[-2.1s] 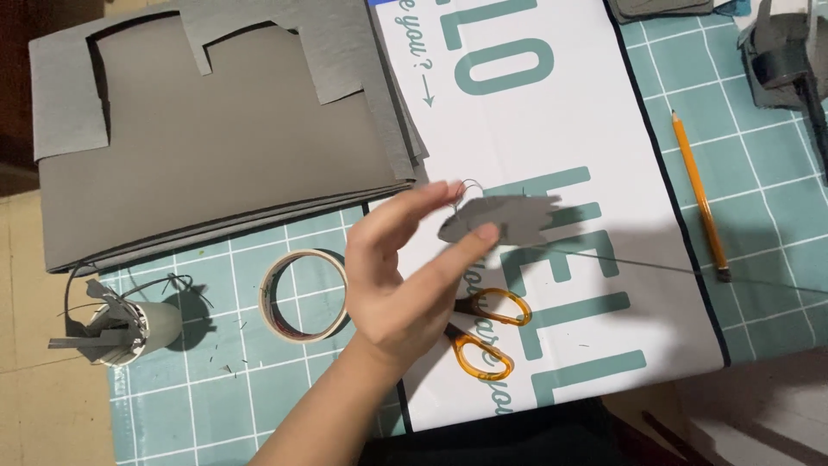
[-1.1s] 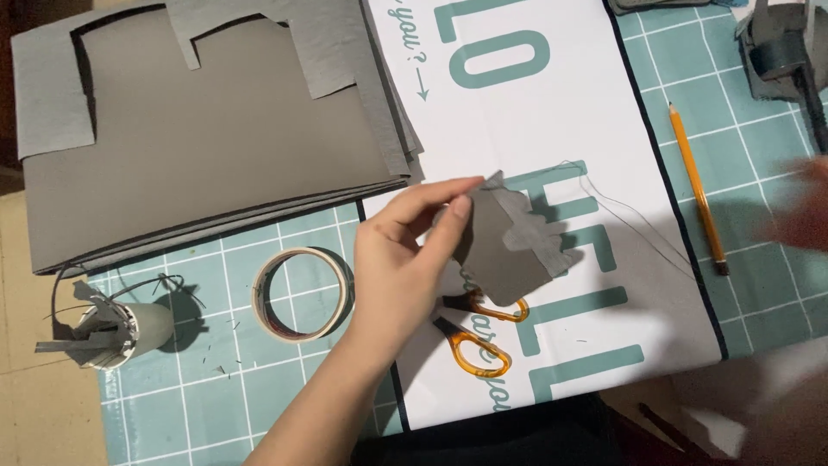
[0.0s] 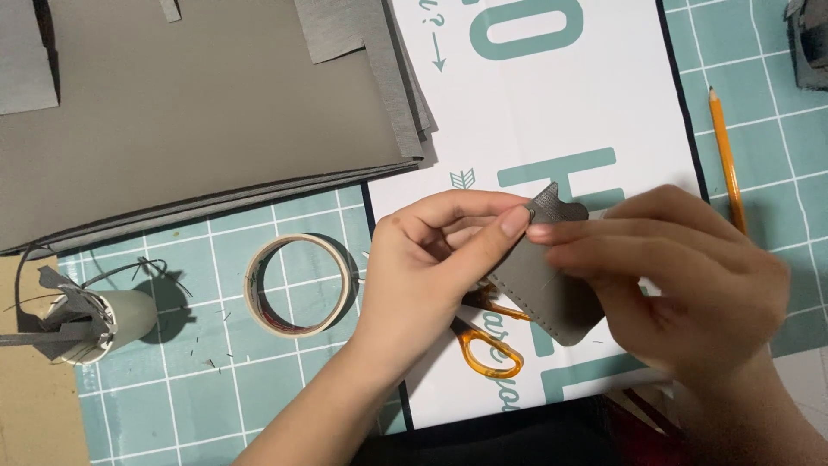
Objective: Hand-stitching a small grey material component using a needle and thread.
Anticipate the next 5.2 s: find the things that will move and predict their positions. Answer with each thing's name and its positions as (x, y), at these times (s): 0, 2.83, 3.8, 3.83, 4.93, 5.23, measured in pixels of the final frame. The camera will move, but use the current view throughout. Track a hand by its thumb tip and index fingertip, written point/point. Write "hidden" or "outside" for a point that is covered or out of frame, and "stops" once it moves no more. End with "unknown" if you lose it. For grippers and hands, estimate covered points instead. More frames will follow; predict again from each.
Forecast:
small grey stitched fabric piece: (546, 274) (494, 159) (511, 213) (513, 212) (500, 204) (506, 206)
needle with dark thread: (536, 225) (658, 290) (517, 186) (523, 182) (488, 170) (508, 187)
left hand: (521, 220)/(530, 210) (470, 185)/(468, 191) (478, 174)/(486, 169) (478, 173)/(487, 170) (461, 160)/(479, 161) (476, 173)/(482, 161)
right hand: (591, 227)/(560, 249) (811, 174)/(787, 192) (541, 168)/(545, 162) (551, 156)/(555, 152) (528, 176)/(516, 185) (545, 178)/(525, 188)

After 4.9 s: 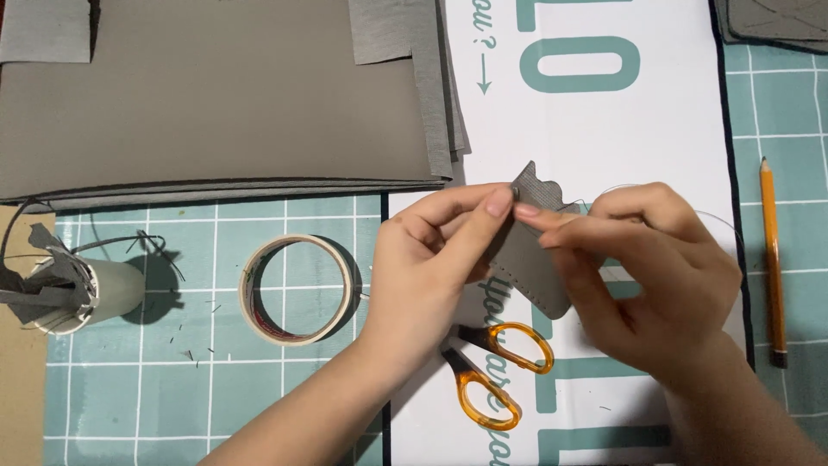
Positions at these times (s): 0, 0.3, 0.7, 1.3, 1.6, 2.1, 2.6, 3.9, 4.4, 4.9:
small grey stitched fabric piece: (533, 252) (538, 256) (542, 262) (542, 255) (542, 254) (542, 254) (558, 229) (586, 294) (553, 301) (528, 254)
needle with dark thread: (525, 214) (545, 236) (551, 221) (560, 216) (560, 222) (559, 218) (558, 228) (584, 242) (625, 212) (679, 172)
left hand: (499, 199)/(517, 202) (512, 215)/(519, 202) (525, 225)/(521, 201) (526, 226)/(519, 206) (526, 224)/(519, 206) (529, 226)/(523, 208) (516, 247)/(538, 231) (562, 293)/(572, 285) (553, 272)/(557, 258) (535, 235)/(538, 228)
right hand: (568, 228)/(554, 235) (589, 235)/(564, 241) (562, 223)/(576, 221) (572, 225)/(583, 220) (568, 231)/(580, 226) (571, 223)/(583, 224) (567, 231)/(581, 226) (589, 214)/(587, 232) unknown

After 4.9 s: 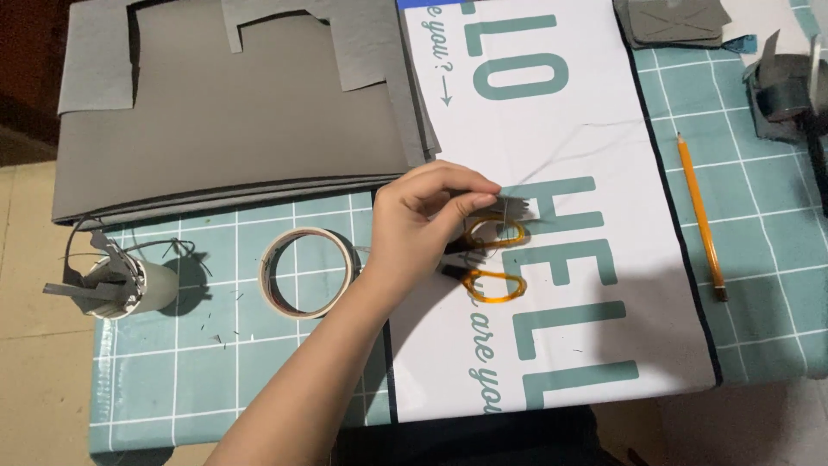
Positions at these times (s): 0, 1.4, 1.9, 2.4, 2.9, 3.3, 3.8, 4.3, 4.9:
small grey stitched fabric piece: (492, 211) (434, 191) (436, 162) (428, 157) (462, 179) (479, 222) (486, 230) (477, 236) (499, 269)
orange-handled scissors: (458, 259) (458, 259) (458, 269) (577, 337) (747, 210) (754, 203) stops
needle with dark thread: (589, 132) (603, 173) (576, 138) (576, 138) (576, 138) (576, 138) (576, 138) (581, 125) (607, 100)
left hand: (495, 196)/(496, 189) (393, 130)/(402, 128) (375, 131)/(380, 130) (370, 130)/(374, 131) (402, 140)/(409, 144) (464, 166)/(470, 165) (490, 196)/(490, 187) (469, 182)/(470, 182) (510, 206)/(509, 206)
right hand: (731, 77)/(750, 97) (609, 125)/(625, 107) (464, 297)/(479, 228) (575, 361)/(597, 337) (732, 223)/(777, 221) (549, 126)/(490, 121) (507, 157)/(525, 203) (639, 50)/(666, 114) (670, 67)/(692, 36)

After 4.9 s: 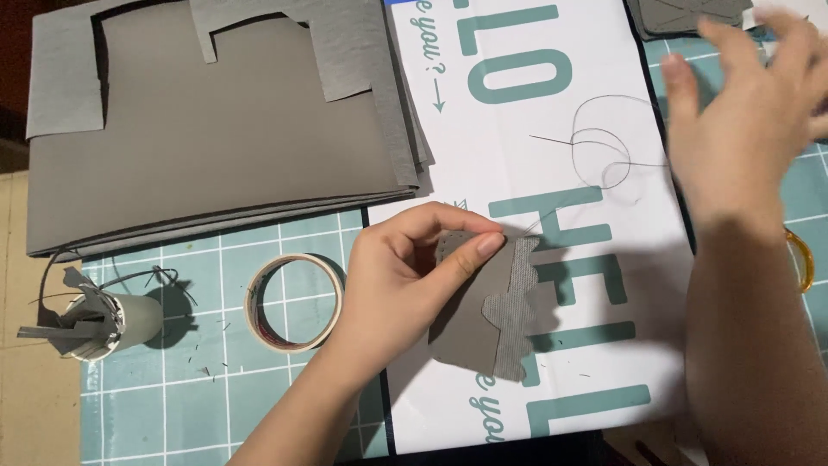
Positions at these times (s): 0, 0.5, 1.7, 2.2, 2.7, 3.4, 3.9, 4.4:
small grey stitched fabric piece: (485, 308) (502, 269) (498, 238) (496, 237) (471, 221) (497, 242) (483, 244) (482, 252)
orange-handled scissors: (796, 256) (796, 256) (796, 256) (796, 256) (796, 256) (796, 256) (759, 227) (814, 277)
needle with dark thread: (580, 144) (580, 144) (580, 144) (580, 144) (571, 162) (573, 149) stops
left hand: (496, 239)/(495, 237) (456, 201)/(488, 196) (458, 201)/(473, 226) (456, 214)/(480, 218) (440, 269)/(491, 249) (505, 212)/(511, 209) (498, 206)/(507, 213) (496, 217)/(495, 206)
right hand: (677, 64)/(701, 30) (506, 176)/(503, 195) (500, 188)/(518, 204) (504, 189)/(519, 208) (564, 127)/(553, 140) (578, 177)/(577, 148) (747, 265)/(787, 265) (806, 332)/outside

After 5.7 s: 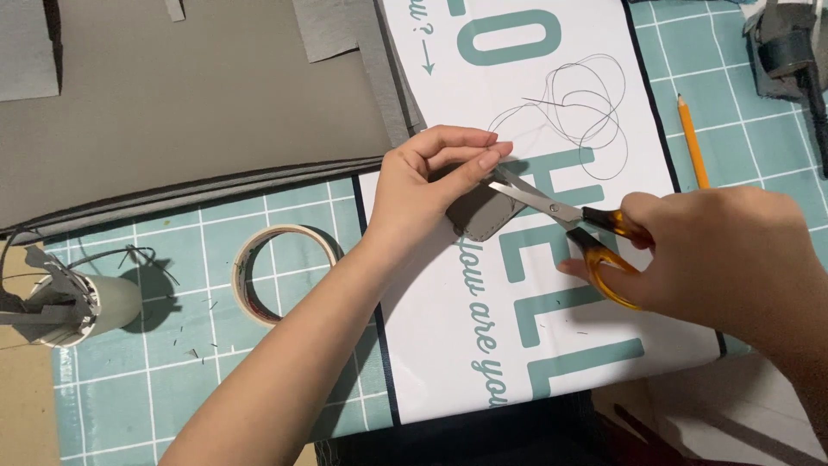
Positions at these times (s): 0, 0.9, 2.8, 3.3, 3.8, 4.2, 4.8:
small grey stitched fabric piece: (481, 207) (484, 200) (474, 181) (474, 181) (476, 159) (471, 152) (473, 162)
orange-handled scissors: (577, 223) (706, 217) (773, 208) stops
right hand: (571, 269)/(672, 258) (683, 246)/(770, 274) unknown

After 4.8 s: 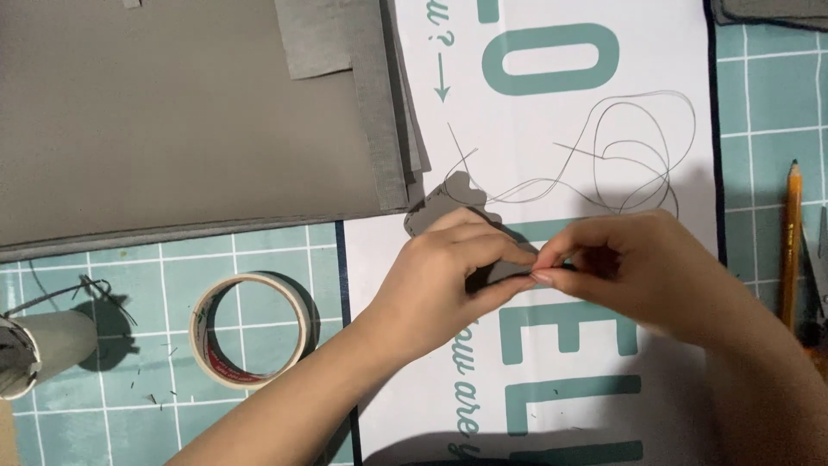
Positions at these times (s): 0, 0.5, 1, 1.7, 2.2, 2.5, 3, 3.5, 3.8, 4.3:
left hand: (536, 287)/(532, 269) (529, 275)/(524, 279) (526, 269)/(531, 270) (533, 275)/(542, 258) (531, 279)/(535, 269) (530, 269)/(532, 267) (530, 266)/(534, 260) (524, 262)/(527, 260) stops
right hand: (541, 277)/(541, 287) (547, 287)/(549, 287) (547, 271)/(544, 278) (542, 269)/(538, 274) (542, 283)/(535, 271) (531, 290)/(534, 265) (531, 277)/(536, 274) (531, 265)/(537, 268) (536, 263)/(543, 267) (538, 269)/(542, 268)

